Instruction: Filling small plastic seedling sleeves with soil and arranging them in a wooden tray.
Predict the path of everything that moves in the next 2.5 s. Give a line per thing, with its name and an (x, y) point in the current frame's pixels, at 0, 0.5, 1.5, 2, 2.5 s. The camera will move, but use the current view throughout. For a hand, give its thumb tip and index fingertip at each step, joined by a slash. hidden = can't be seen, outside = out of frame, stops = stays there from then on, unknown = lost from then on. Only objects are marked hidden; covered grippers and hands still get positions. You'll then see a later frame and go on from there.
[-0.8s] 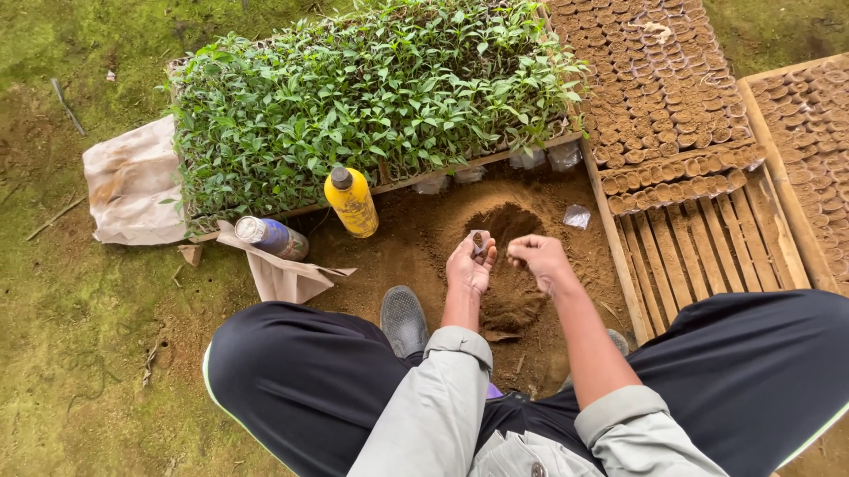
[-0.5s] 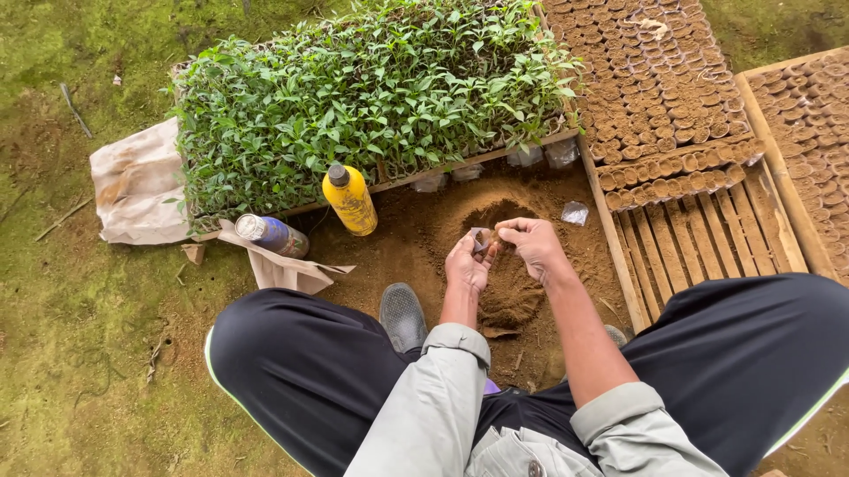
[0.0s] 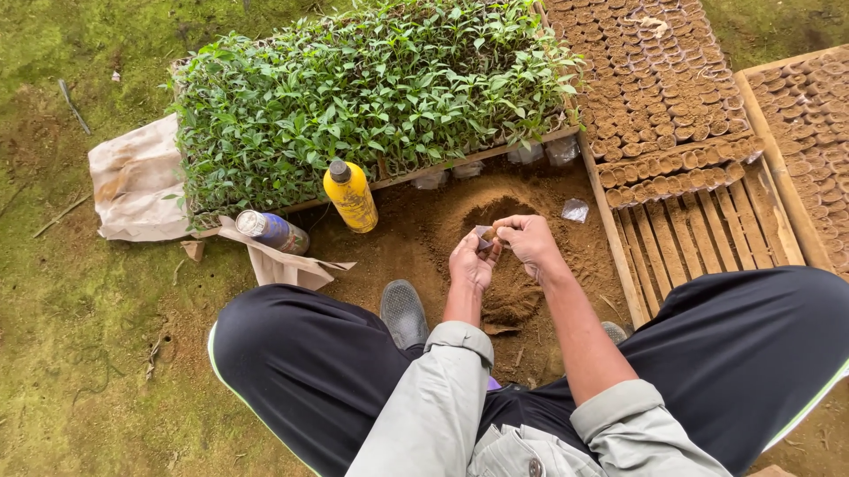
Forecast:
right hand: (498, 231)/(495, 222) (501, 232)/(495, 223) (498, 245)/(495, 241) (496, 258)/(495, 244) (486, 289)/(493, 282)

